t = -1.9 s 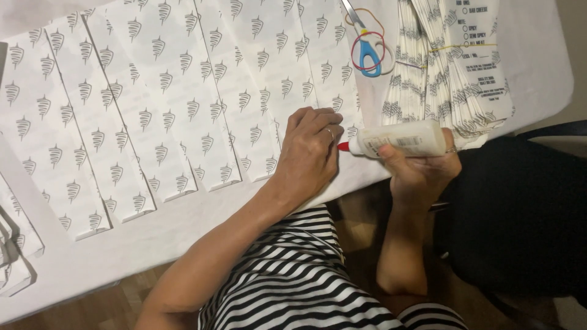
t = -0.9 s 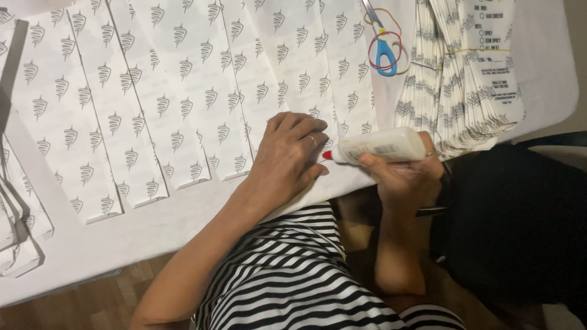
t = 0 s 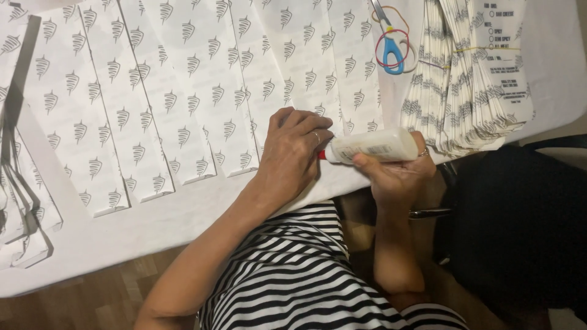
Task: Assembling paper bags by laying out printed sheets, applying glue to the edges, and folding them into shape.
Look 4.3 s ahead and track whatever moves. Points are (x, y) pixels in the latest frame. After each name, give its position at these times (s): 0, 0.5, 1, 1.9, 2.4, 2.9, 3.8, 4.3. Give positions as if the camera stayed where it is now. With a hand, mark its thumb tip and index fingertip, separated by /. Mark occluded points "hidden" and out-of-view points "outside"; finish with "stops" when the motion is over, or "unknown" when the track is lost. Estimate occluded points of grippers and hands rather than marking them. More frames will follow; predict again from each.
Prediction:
white glue bottle with red tip: (371, 148) (413, 146) (344, 152) (329, 153) (349, 152) (280, 157) (287, 155) (283, 151)
left hand: (321, 141)/(330, 138) (290, 141)/(294, 139) (285, 182)/(279, 151) (273, 152)/(278, 151) (233, 158)/(234, 159) (238, 186)/(229, 163) (222, 165)/(228, 163) (187, 177)/(184, 174)
right hand: (354, 154)/(385, 142) (405, 146)/(445, 124) (324, 164)/(355, 149) (314, 163)/(344, 146) (331, 159)/(370, 132) (264, 170)/(292, 151) (273, 168)/(300, 149) (268, 162)/(300, 137)

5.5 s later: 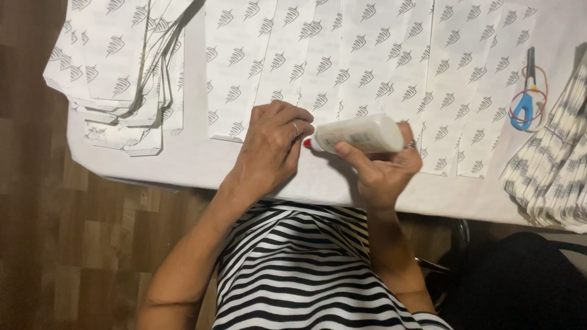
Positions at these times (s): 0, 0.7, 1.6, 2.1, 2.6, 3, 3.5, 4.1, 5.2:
white glue bottle with red tip: (356, 136) (356, 133) (348, 133) (316, 131) (316, 124) (259, 115) (297, 117) (264, 117) outside
left hand: (304, 133)/(311, 134) (268, 138)/(269, 131) (264, 141)/(267, 129) (251, 128)/(267, 131) (218, 128)/(216, 120) (216, 154)/(213, 120) (216, 139)/(215, 118) (196, 125)/(214, 120) (353, 146)/(357, 125)
right hand: (336, 143)/(368, 134) (336, 143)/(371, 132) (326, 143)/(360, 132) (294, 141)/(324, 128) (288, 134)/(323, 119) (231, 131)/(259, 113) (270, 130)/(300, 114) (233, 132)/(263, 116) outside

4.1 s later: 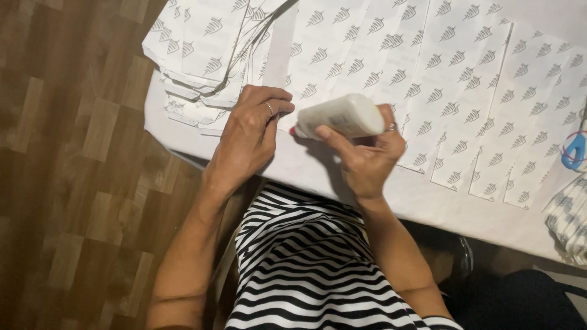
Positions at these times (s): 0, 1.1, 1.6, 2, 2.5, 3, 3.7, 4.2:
white glue bottle with red tip: (339, 117) outside outside stops
leaf-printed white paper bag: (547, 125) (547, 125) (547, 125) (557, 128) (564, 129) (556, 131) stops
left hand: (273, 115)/(292, 113) (427, 157)/(435, 139) (503, 202)/(532, 187) (524, 197)/(531, 194) (527, 201)/(530, 199) (526, 197)/(519, 196) (508, 189)/(514, 186) (518, 194)/(519, 182)
right hand: (313, 127)/(346, 116) outside outside (557, 206)/(560, 200) (558, 206)/(566, 200) (549, 204)/(547, 202) (539, 193)/(569, 190) (553, 195)/(565, 191)

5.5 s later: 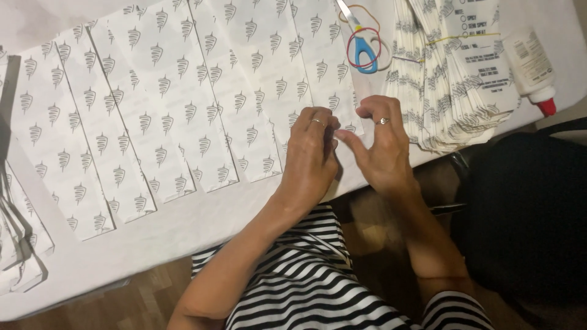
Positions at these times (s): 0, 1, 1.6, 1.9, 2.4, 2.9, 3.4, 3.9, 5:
left hand: (331, 140)/(336, 129) (295, 162)/(295, 158) (296, 161)/(291, 159) (291, 155)/(289, 160) (289, 155)/(288, 155) (304, 151)/(291, 148) (288, 153)/(291, 151) (253, 182)/(248, 173) (249, 171)/(245, 173)
right hand: (338, 130)/(360, 112) (313, 157)/(312, 149) (314, 156)/(313, 153) (314, 148)/(318, 152) (300, 150)/(313, 139) (315, 143)/(315, 144) (314, 143)/(314, 142) (264, 177)/(261, 167) (268, 165)/(274, 169)

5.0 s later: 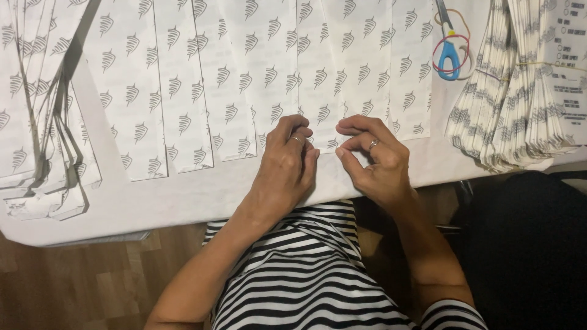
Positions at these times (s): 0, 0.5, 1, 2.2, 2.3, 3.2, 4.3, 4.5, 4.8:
left hand: (316, 148)/(309, 149) (308, 148)/(312, 139) (314, 145)/(314, 139) (270, 158)/(265, 153) (271, 156)/(265, 153) (257, 152)/(256, 144) (236, 162)/(230, 151) (223, 166)/(219, 154) (222, 160)/(217, 154)
right hand: (339, 145)/(344, 151) (338, 143)/(340, 143) (337, 143)/(341, 142) (284, 154)/(287, 153) (285, 152)/(289, 150) (281, 143)/(281, 137) (281, 146)/(273, 135) (236, 165)/(234, 151) (237, 159)/(237, 150)

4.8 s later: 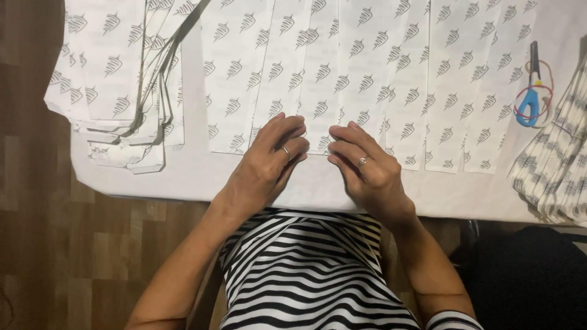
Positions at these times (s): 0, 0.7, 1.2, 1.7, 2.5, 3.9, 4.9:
leaf-printed white paper bag: (320, 73) (321, 74) (322, 73) (321, 73) (319, 71) (310, 65) (310, 65)
left hand: (307, 152)/(305, 146) (308, 150)/(300, 149) (306, 142)/(300, 147) (295, 143)/(294, 143) (300, 136)/(304, 135) (259, 147)/(252, 146) (249, 137)/(252, 129)
right hand: (326, 155)/(328, 147) (327, 150)/(330, 150) (327, 145)/(332, 151) (327, 140)/(330, 137) (322, 139)/(331, 136) (278, 145)/(284, 149) (280, 141)/(281, 137)

